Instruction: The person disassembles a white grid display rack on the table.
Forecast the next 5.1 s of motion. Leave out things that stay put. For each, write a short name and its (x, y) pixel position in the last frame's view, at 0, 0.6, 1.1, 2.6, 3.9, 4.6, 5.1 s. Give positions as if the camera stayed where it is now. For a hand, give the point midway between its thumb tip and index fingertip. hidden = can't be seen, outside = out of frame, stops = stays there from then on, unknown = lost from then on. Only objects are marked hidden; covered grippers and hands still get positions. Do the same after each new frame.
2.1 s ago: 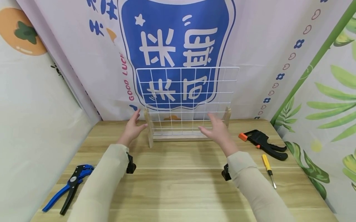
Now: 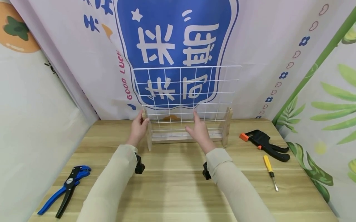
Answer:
white wire grid panel: (187, 104) (188, 105) (188, 108) (189, 115) (192, 122) (192, 123) (191, 125)
wooden rack stand: (187, 138) (187, 140) (188, 142) (190, 150) (192, 156) (193, 158) (192, 159)
left hand: (142, 114) (141, 117) (141, 121) (144, 134) (148, 147) (149, 152) (148, 154)
right hand: (185, 118) (185, 119) (186, 120) (186, 126) (189, 128) (189, 131) (189, 133)

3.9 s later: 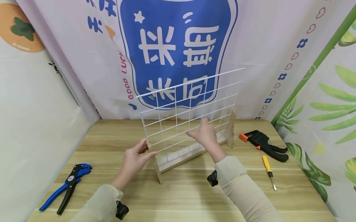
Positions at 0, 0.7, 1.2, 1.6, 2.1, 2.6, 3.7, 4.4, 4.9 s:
left hand: (149, 146) (149, 150) (149, 152) (148, 153) stops

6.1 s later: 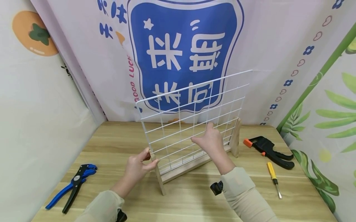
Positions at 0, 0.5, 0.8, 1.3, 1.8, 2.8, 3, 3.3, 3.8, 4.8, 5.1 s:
white wire grid panel: (195, 124) (195, 123) (195, 122) (196, 120) (195, 118) (195, 113) (195, 112) (195, 111) (194, 109) stops
right hand: (195, 134) (195, 134) (195, 132) (195, 131) (195, 129) (195, 126) (195, 126) (195, 125) (195, 125) (195, 120) (194, 121)

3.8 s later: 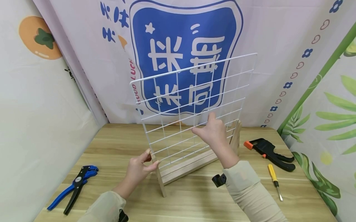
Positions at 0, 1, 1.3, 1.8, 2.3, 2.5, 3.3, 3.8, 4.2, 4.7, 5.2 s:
white wire grid panel: (195, 111) (194, 109) (194, 108) (194, 108) (194, 107) (194, 107) (195, 101) (193, 100) (193, 98) stops
right hand: (195, 126) (195, 121) (195, 122) (195, 122) (195, 120) (195, 120) (196, 119) (195, 117) (195, 115) stops

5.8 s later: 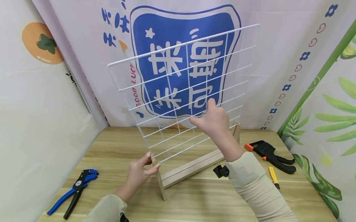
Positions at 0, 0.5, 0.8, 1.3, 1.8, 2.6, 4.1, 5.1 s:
white wire grid panel: (190, 96) (189, 95) (192, 95) (209, 103) (228, 120) (228, 142) (218, 149) (216, 155)
wooden rack stand: (196, 166) (195, 166) (196, 166) (196, 166) (197, 166) (184, 163) (154, 154) (149, 153)
left hand: (152, 161) (152, 161) (152, 160) (153, 160) (153, 160) (136, 156) (106, 155) (101, 161)
right hand: (194, 113) (193, 113) (196, 114) (209, 120) (220, 135) (224, 153) (214, 147) (209, 152)

